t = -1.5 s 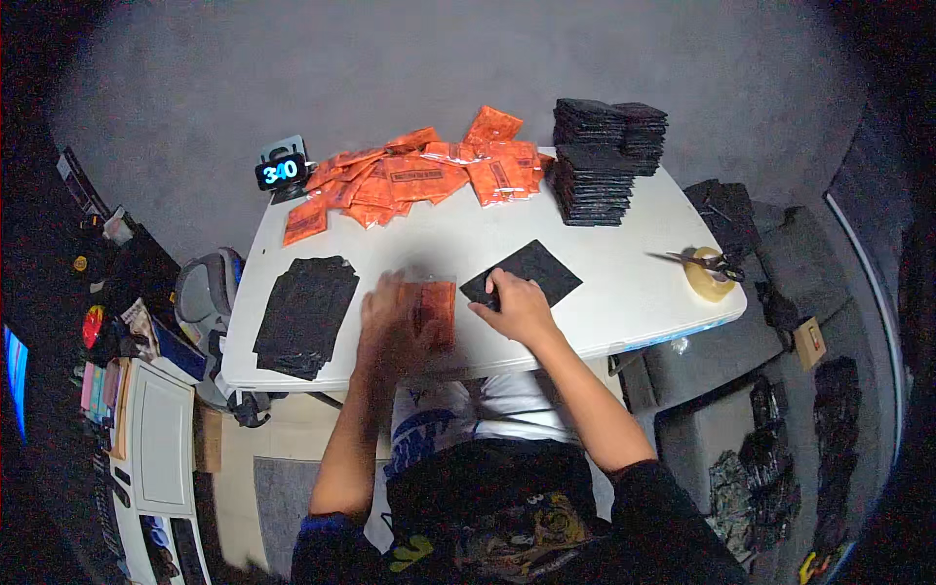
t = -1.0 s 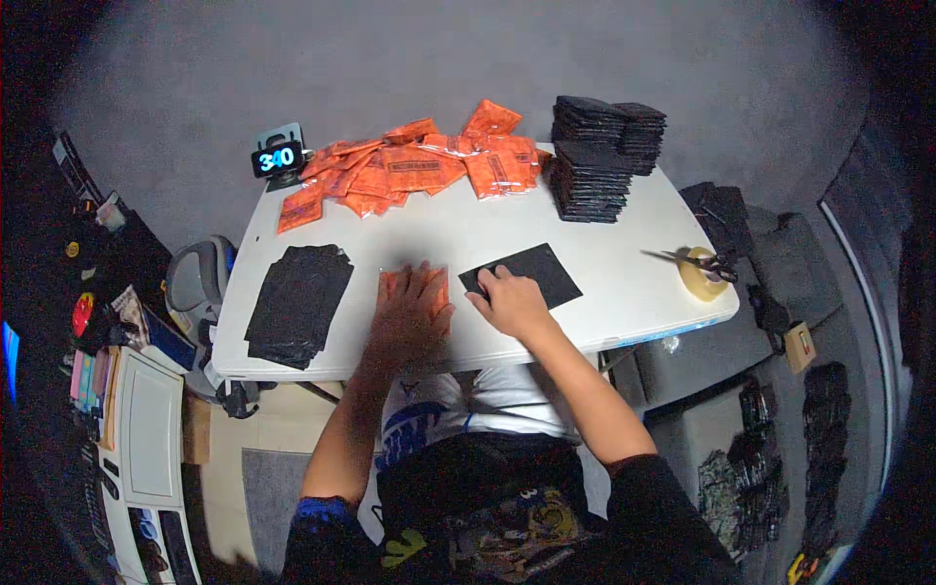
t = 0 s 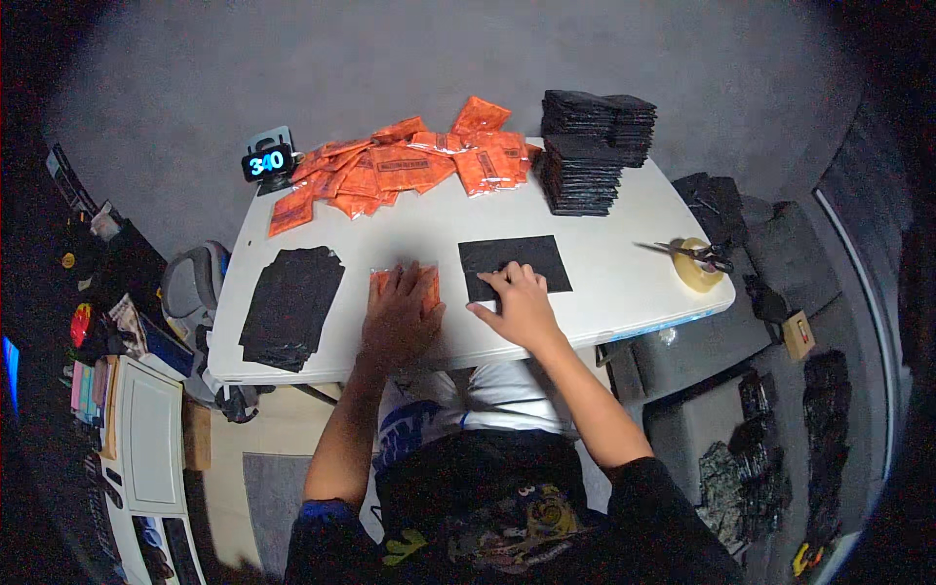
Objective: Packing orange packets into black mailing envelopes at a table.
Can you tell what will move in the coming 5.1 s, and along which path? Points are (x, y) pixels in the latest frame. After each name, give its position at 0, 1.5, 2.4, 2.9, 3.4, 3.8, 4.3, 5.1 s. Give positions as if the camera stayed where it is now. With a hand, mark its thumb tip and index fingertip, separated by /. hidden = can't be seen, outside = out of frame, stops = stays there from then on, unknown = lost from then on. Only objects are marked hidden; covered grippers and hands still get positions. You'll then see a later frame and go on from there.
orange packet: (405, 300) (407, 299) (403, 300) (410, 297) (411, 301) (411, 300) (418, 307) (428, 308)
left hand: (440, 308)/(430, 269) (441, 307)/(434, 271) (466, 303)/(476, 283) (426, 294)/(422, 261) (442, 307)/(433, 265) (446, 309)/(433, 264) (417, 284)/(399, 267) (425, 271)/(412, 259)
right hand: (475, 309)/(486, 276) (500, 293)/(498, 290) (475, 274)/(502, 282) (481, 271)/(496, 280) (470, 279)/(480, 283) (470, 280)/(480, 284) (467, 280)/(481, 289) (459, 287)/(474, 294)

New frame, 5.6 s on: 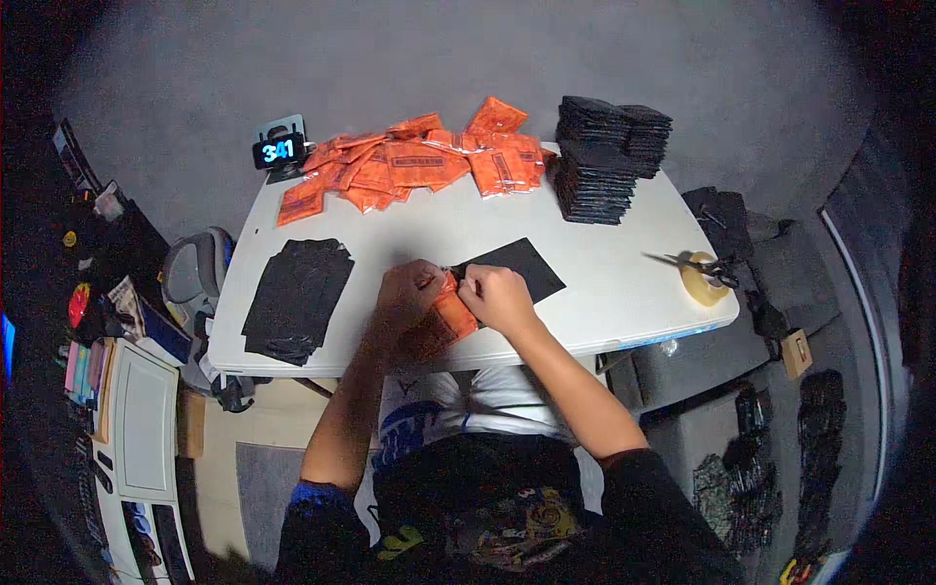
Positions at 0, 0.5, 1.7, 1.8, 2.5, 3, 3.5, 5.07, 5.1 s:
black mailing envelope: (509, 272) (507, 272) (509, 274) (511, 278) (488, 267) (492, 262) (501, 261) (482, 230) (476, 233)
orange packet: (439, 316) (434, 318) (435, 318) (437, 317) (426, 314) (435, 309) (436, 295) (426, 281) (421, 282)
left hand: (439, 279)/(432, 275) (437, 276)/(431, 271) (437, 273)/(432, 270) (439, 271)/(432, 268) (428, 275)/(416, 257) (418, 303)/(417, 293) (439, 302)/(439, 295) (418, 272)/(432, 268) (415, 273)/(428, 268)
right hand: (462, 286)/(476, 293) (459, 284)/(472, 287) (448, 272)/(455, 272) (450, 273)/(458, 273) (448, 299)/(462, 289) (470, 302)/(481, 305) (471, 291)/(482, 293) (460, 286)/(472, 289) (458, 288)/(469, 291)

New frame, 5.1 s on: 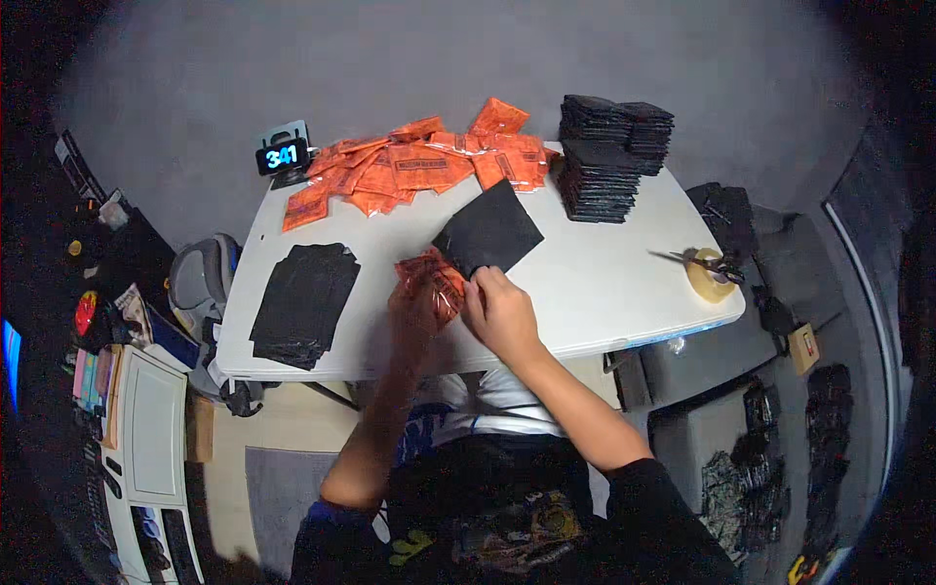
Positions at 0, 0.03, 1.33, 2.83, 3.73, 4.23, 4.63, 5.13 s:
black mailing envelope: (488, 233) (483, 236) (487, 212) (504, 217) (497, 244) (476, 248) (475, 235) (474, 289)
orange packet: (434, 284) (430, 284) (446, 288) (452, 280) (450, 283) (463, 261) (463, 250) (468, 257)
left hand: (427, 275)/(440, 270) (424, 276)/(436, 270) (443, 278)/(447, 271) (433, 261)/(446, 262) (445, 258)/(456, 273) (441, 292)/(448, 258) (440, 265)/(446, 254) (443, 276)/(461, 252)
right hand: (468, 288)/(480, 291) (466, 290)/(477, 293) (477, 275)/(491, 275) (470, 272)/(481, 268) (470, 277)/(476, 276) (486, 235)/(490, 248) (481, 225)/(488, 240) (473, 228)/(480, 245)

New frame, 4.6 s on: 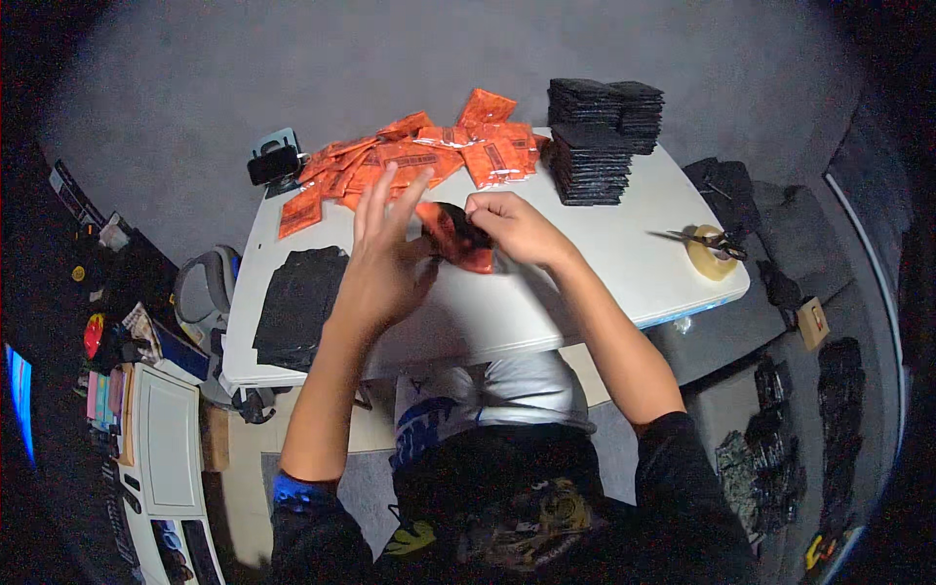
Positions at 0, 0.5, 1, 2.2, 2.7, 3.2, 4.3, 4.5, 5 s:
black mailing envelope: (467, 228) (467, 282) (455, 287) (459, 285) (467, 264) (459, 257) (478, 258) (463, 245) (477, 250)
orange packet: (455, 244) (459, 251) (453, 242) (452, 230) (457, 223) (449, 216) hidden hidden hidden
left hand: (432, 260)/(436, 250) (434, 272)/(450, 246) (432, 271)/(447, 253) (439, 257)/(441, 236) (423, 253)/(434, 230) (415, 231)/(417, 216) (418, 247)/(432, 219) (413, 240)/(425, 210) (426, 252)/(432, 229)
right hand: (472, 217)/(480, 232) (464, 222)/(473, 238) (457, 222)/(467, 236) (485, 255)/(482, 243) (495, 231)/(497, 223) (497, 230)/(507, 216) (509, 221)/(509, 207) (513, 215)/(513, 200) (515, 214)/(513, 200)

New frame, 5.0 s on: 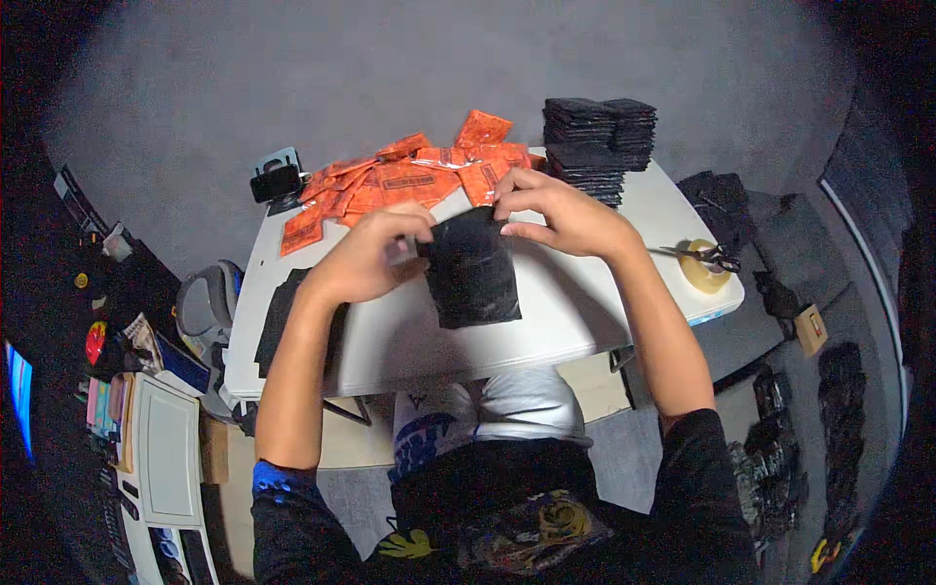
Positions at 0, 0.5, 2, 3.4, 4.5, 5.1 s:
black mailing envelope: (471, 269) (465, 256) (472, 276) (479, 287) (473, 289) (460, 292)
left hand: (421, 272)/(427, 250) (416, 237)/(412, 227) (496, 312)/(479, 282) (430, 287)/(435, 260) (426, 252)/(427, 260) (410, 255)/(412, 266)
right hand: (507, 234)/(506, 220) (493, 216)/(494, 204) (513, 293)/(518, 291) (487, 300)/(475, 279) (492, 296)/(489, 269) (478, 315)/(473, 289)

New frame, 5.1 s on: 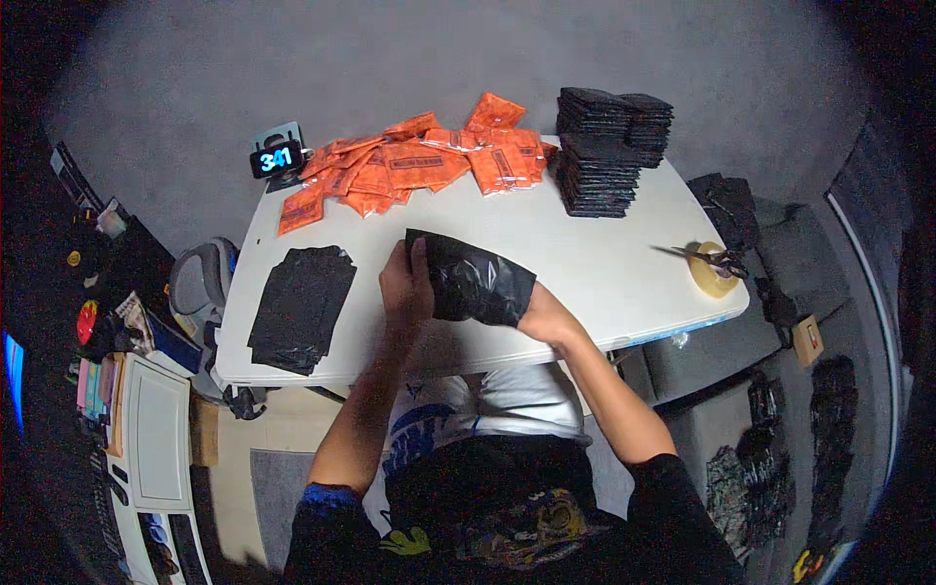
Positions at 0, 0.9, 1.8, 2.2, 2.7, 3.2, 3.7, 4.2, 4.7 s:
black mailing envelope: (469, 279) (459, 275) (492, 274) (504, 310) (493, 296) (497, 277) (499, 263) (492, 252) (501, 260)
orange packet: hidden hidden (496, 288) (505, 316) (495, 306) (509, 273) hidden hidden hidden
left hand: (419, 238)/(420, 250) (420, 244)/(417, 242) (472, 306)/(479, 273) (463, 330)/(476, 303) (463, 315)/(469, 299) (456, 295)/(453, 275) (417, 246)/(434, 225) (422, 239)/(438, 223) (500, 273)/(478, 241)
right hand: (487, 305)/(482, 278) (497, 305)/(496, 290) (506, 250)/(504, 243) (523, 306)/(522, 295) (533, 293)/(542, 290) (546, 294)/(547, 279) (535, 243)/(539, 227) (533, 248)/(537, 232) (483, 209)/(503, 201)

